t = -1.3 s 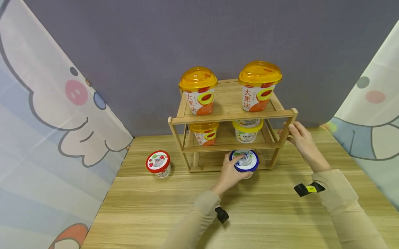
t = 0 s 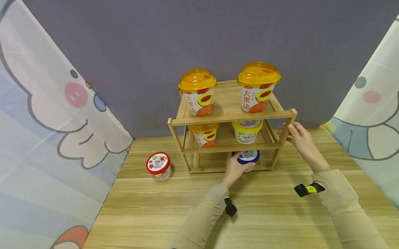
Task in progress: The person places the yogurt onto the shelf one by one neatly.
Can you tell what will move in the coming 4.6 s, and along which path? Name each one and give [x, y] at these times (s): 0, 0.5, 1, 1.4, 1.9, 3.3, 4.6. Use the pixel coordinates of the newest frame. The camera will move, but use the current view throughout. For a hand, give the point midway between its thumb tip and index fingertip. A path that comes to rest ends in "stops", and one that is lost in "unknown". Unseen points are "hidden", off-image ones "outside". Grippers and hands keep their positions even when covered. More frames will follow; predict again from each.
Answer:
left hand: [252, 159] [251, 155] [251, 152] [250, 152] [250, 152] [233, 165] [196, 180]

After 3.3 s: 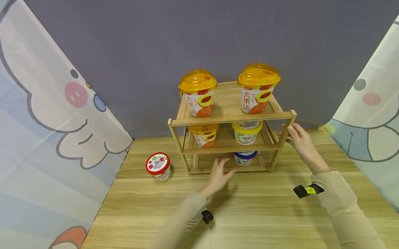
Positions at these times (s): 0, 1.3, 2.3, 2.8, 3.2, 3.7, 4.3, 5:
left hand: [233, 166] [196, 181] [161, 172] [159, 165] stops

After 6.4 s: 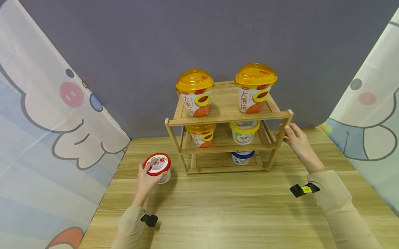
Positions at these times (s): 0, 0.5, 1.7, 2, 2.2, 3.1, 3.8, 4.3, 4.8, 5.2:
yogurt cup with red lid: [158, 167] [161, 170] [193, 173] [199, 171] [201, 169] [205, 163] [206, 161] stops
left hand: [159, 169] [163, 173] [196, 177] [202, 174] [204, 172] [208, 163] [207, 157] [207, 154] stops

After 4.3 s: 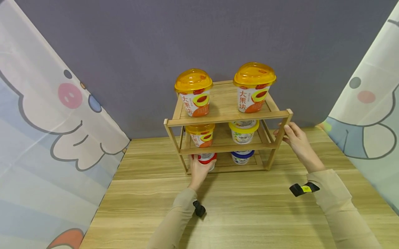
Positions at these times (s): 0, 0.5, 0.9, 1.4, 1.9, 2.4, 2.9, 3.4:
left hand: [206, 154] [207, 153] [207, 152] [207, 152] [206, 152] [204, 155] [203, 161] [203, 171]

